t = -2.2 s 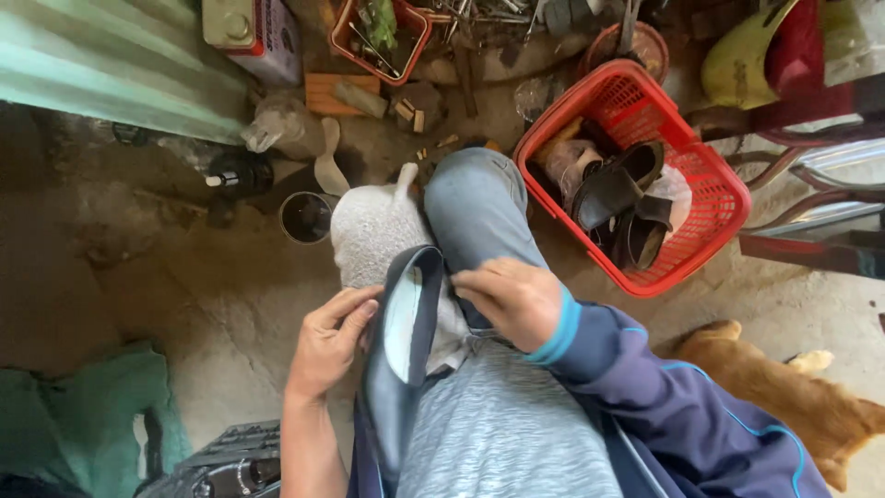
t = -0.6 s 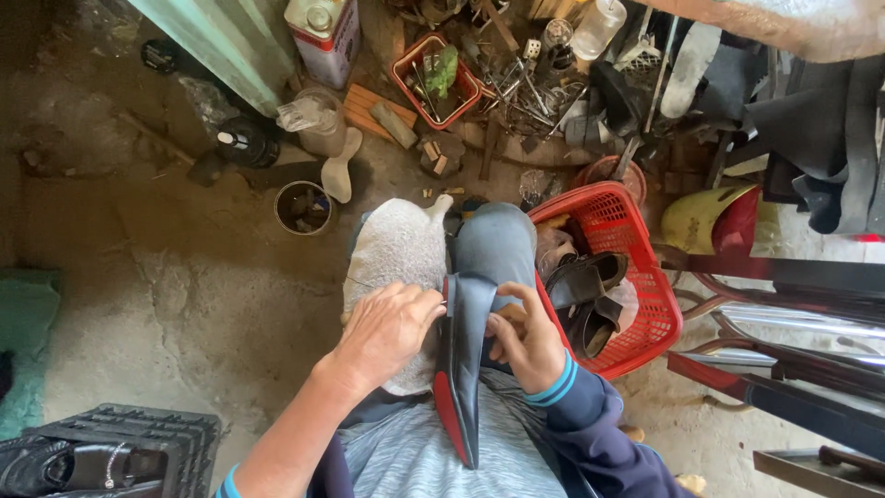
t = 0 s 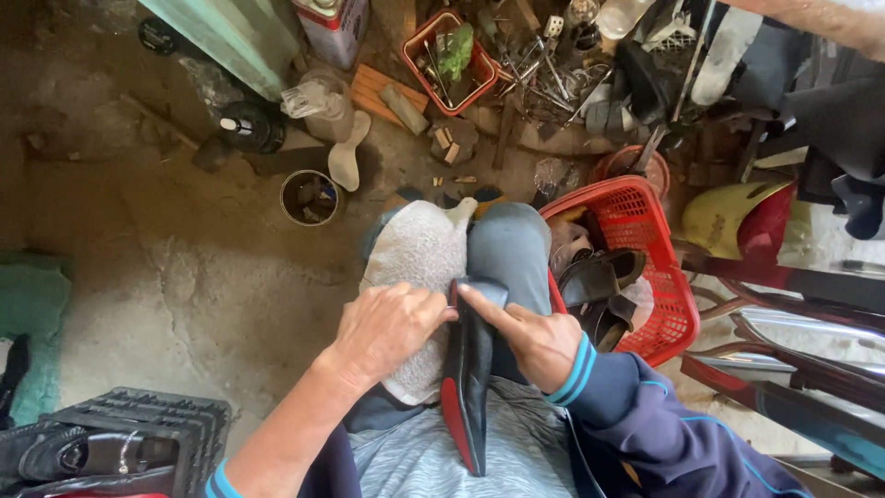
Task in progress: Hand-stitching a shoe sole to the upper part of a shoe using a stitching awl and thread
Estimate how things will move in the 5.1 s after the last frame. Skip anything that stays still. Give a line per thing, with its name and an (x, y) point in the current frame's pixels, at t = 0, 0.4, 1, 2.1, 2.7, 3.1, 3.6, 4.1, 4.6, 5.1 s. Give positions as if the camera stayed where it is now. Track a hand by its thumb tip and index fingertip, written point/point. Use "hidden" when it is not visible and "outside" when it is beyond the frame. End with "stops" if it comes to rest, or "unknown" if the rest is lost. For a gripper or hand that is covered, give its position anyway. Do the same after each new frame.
black pointed shoe with red sole pads: (470, 371) (465, 370) (462, 372) (460, 367) (466, 369) (452, 379) (458, 386) (480, 392) (485, 408) (462, 387)
stitching awl: (423, 308) (408, 305) (303, 340) (390, 308) (423, 356) (415, 365) (412, 374) (443, 357) (453, 355) (303, 368)
thin dark thread: hidden hidden (404, 299) hidden (385, 298) (374, 300) (370, 304) (374, 313) (373, 311) (388, 340)
left hand: (449, 315)/(423, 317) (443, 313)/(392, 313) (339, 357)/(295, 357) (424, 308)/(422, 273) (430, 347)/(427, 338) (429, 350)/(410, 368) (427, 360)/(402, 383) (448, 341)/(446, 321) (457, 339)/(458, 332) (253, 389)/(267, 393)
right hand: (511, 330)/(470, 291) (502, 333)/(463, 289) (493, 339)/(469, 285) (569, 313)/(588, 298) (480, 322)/(483, 322) (439, 308)/(446, 314) (463, 314)/(459, 319) (509, 317)/(484, 317) (492, 322)/(475, 330) (471, 319)/(451, 312)

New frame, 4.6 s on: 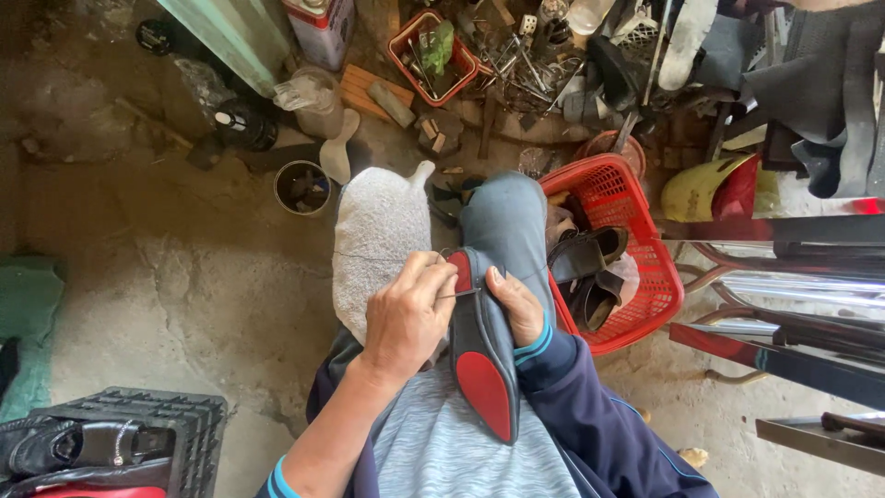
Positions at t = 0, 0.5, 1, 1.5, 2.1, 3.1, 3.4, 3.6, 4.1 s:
black pointed shoe with red sole pads: (484, 342) (461, 328) (458, 319) (462, 306) (468, 296) (473, 308) (464, 308) (461, 306) (453, 302)
stitching awl: (451, 295) (309, 307) (379, 297) (439, 289) (443, 296) (429, 302) (427, 295) (426, 292) (423, 282)
thin dark thread: (373, 259) (389, 284) (395, 273) (393, 237) hidden hidden hidden hidden hidden
left hand: (454, 279)/(455, 274) (262, 324)/(276, 329) (196, 298)/(188, 295) (419, 283)/(451, 241) (438, 292)/(454, 248) (432, 292)/(432, 250) (424, 291)/(417, 299) (396, 277)/(395, 308) (437, 277)/(429, 264)
right hand: (487, 271)/(471, 282) (467, 273)/(447, 271) (475, 308)/(471, 288) (476, 308)/(481, 279) (550, 275)/(550, 304) (471, 294)/(463, 293) (478, 290)/(474, 283) (471, 285)/(468, 249) (464, 279)/(455, 293)

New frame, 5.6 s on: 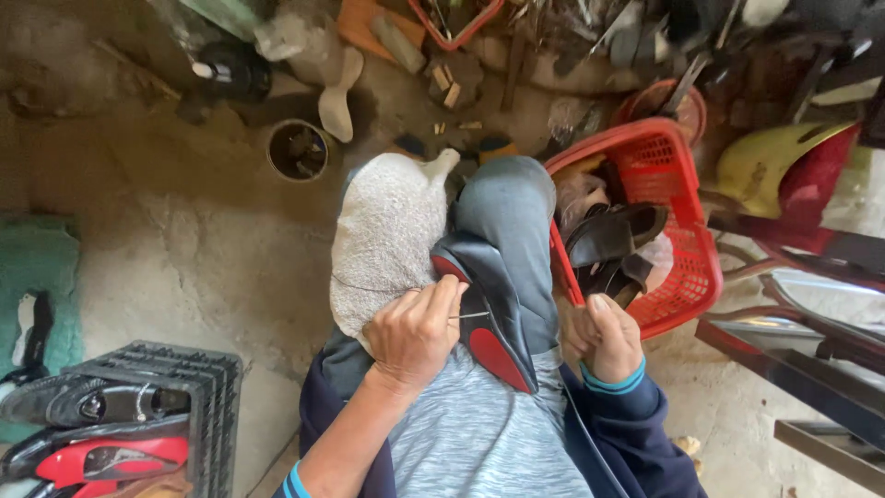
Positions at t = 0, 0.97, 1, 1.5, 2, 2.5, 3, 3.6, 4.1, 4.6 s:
black pointed shoe with red sole pads: (487, 310) (543, 377) (545, 378) (541, 370) (526, 366) (517, 362) (483, 332) (478, 309) (483, 304) (466, 294)
stitching awl: (460, 317) (366, 317) (370, 322) (492, 330) (474, 328) (459, 325) (443, 302) hidden hidden (423, 265)
left hand: (461, 285)/(454, 278) (380, 331)/(376, 290) (386, 340)/(384, 295) (459, 360)/(482, 330) (437, 350)/(463, 329) (429, 347)/(450, 325) (405, 333)/(436, 302) (423, 328)/(458, 294) (434, 312)/(470, 283) (424, 279)/(426, 255)
right hand: (595, 297)/(593, 330) (580, 342)/(540, 341) (582, 344)/(538, 340) (558, 356)/(535, 349) (538, 353)/(528, 369) (529, 350)/(522, 368) (479, 331)/(472, 328) (472, 321)/(467, 305) (481, 318)/(479, 312) (445, 319)/(456, 314)

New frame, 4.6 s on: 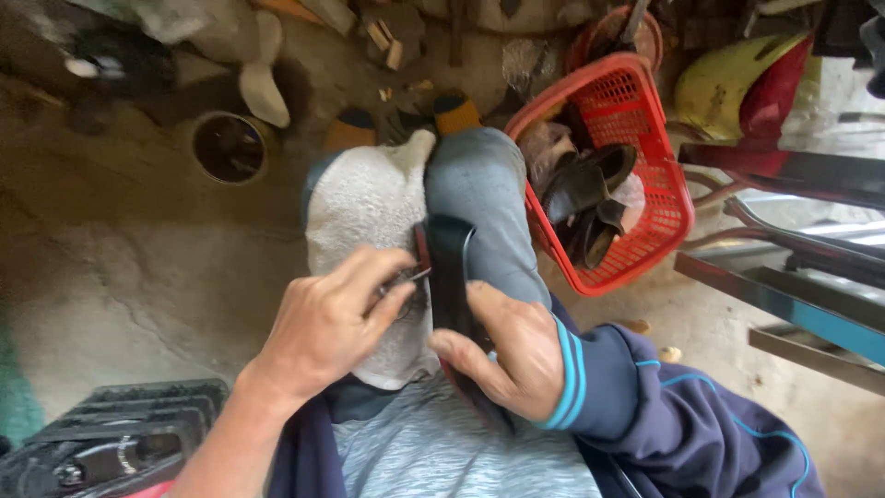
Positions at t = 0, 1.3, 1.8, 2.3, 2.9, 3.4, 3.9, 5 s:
black pointed shoe with red sole pads: (459, 307) (445, 396) (451, 400) (465, 403) (459, 379) (470, 395) (463, 374) (451, 373)
stitching awl: (405, 281) (390, 337) (393, 334) (421, 316) (422, 309) (423, 304) (416, 304) (307, 359)
thin dark thread: hidden (417, 312) (476, 320) hidden hidden hidden (401, 279) (364, 315)
left hand: (409, 296)/(407, 270) (388, 336)/(404, 330) (387, 334)/(402, 328) (416, 322)/(419, 317) (417, 309)/(415, 315) (421, 305)/(415, 315) (422, 311)/(391, 320) (354, 363)/(316, 327)
right hand: (443, 342)/(452, 328) (418, 310)/(426, 295) (513, 329)/(509, 323) (496, 327)/(487, 319) (449, 307)/(443, 281) (496, 310)/(460, 279) (490, 312)/(435, 282) (504, 325)/(501, 288)

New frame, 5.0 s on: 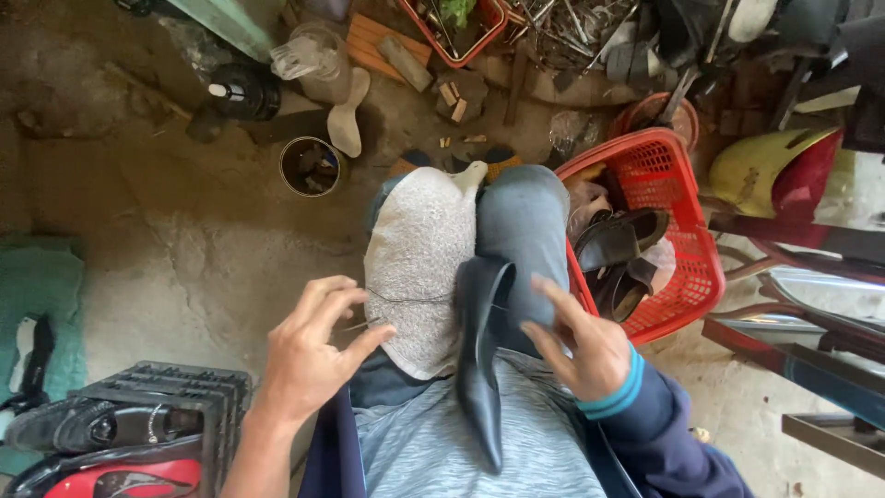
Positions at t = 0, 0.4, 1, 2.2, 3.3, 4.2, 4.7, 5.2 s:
black pointed shoe with red sole pads: (480, 357) (480, 357) (479, 356) (489, 334) (479, 340) (492, 349) (474, 346) (481, 345)
stitching awl: (354, 326) (424, 319) (435, 316) (458, 336) (438, 364) (261, 400) (172, 418) (298, 370)
thin dark thread: (408, 299) (449, 305) (507, 314) (376, 309) hidden hidden (423, 304) (410, 303)
left hand: (392, 338)/(366, 302) (457, 321)/(447, 282) (470, 314)/(459, 267) (459, 321)/(457, 320) (443, 332)/(419, 362) (439, 333)/(442, 338) (151, 368)/(178, 388) (377, 324)/(374, 292)
right hand: (529, 333)/(531, 297) (543, 354)/(534, 382) (598, 324)/(608, 350) (504, 307)/(482, 293) (445, 296)/(457, 300) (496, 289)/(499, 329) (543, 310)/(541, 330) (501, 328)/(504, 293)

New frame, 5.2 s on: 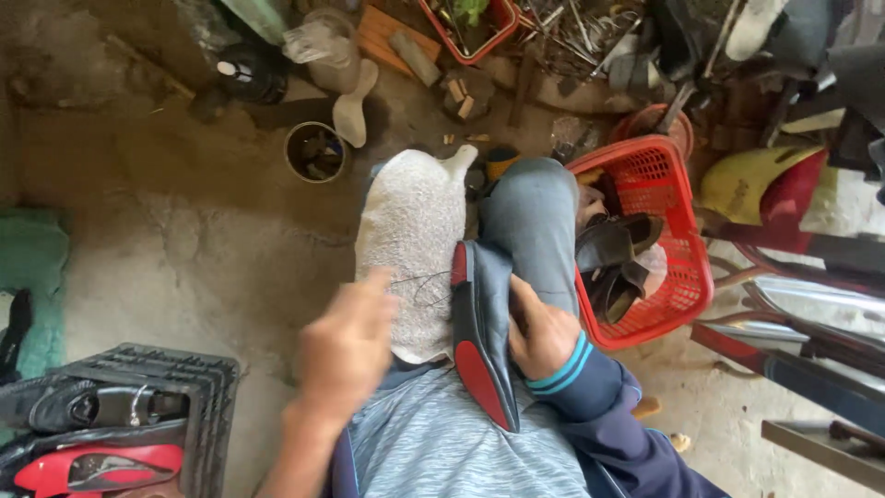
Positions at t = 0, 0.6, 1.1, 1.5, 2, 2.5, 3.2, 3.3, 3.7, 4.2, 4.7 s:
black pointed shoe with red sole pads: (484, 332) (506, 338) (492, 342) (486, 314) (504, 312) (504, 312) (525, 323) (549, 333) (554, 353) (549, 351) (520, 342)
stitching awl: (302, 348) (445, 301) (412, 286) (413, 312) (440, 328) (463, 342) (378, 338) (383, 323) (443, 319) (522, 315) (490, 309)
thin dark thread: (422, 282) (388, 282) (394, 271) (393, 280) (391, 291) (390, 301) (418, 282) stops
left hand: (386, 303)/(384, 271) (455, 297)/(434, 307) (436, 298)/(434, 298) (430, 305)/(406, 327) (431, 320)/(413, 342) (464, 335)/(453, 352) (396, 328)/(390, 306) (395, 331)/(392, 303) (446, 364)/(461, 329) (486, 350)/(512, 318) (457, 341)/(485, 311)
right hand: (504, 316)/(507, 282) (532, 304)/(539, 329) (515, 343)/(537, 337) (496, 301)/(518, 318) (638, 308)/(630, 307) (642, 265)/(649, 301) (559, 321)/(530, 302) (588, 318)/(549, 292) (597, 333)/(551, 312) (590, 334)/(559, 340) (537, 345)/(544, 346)

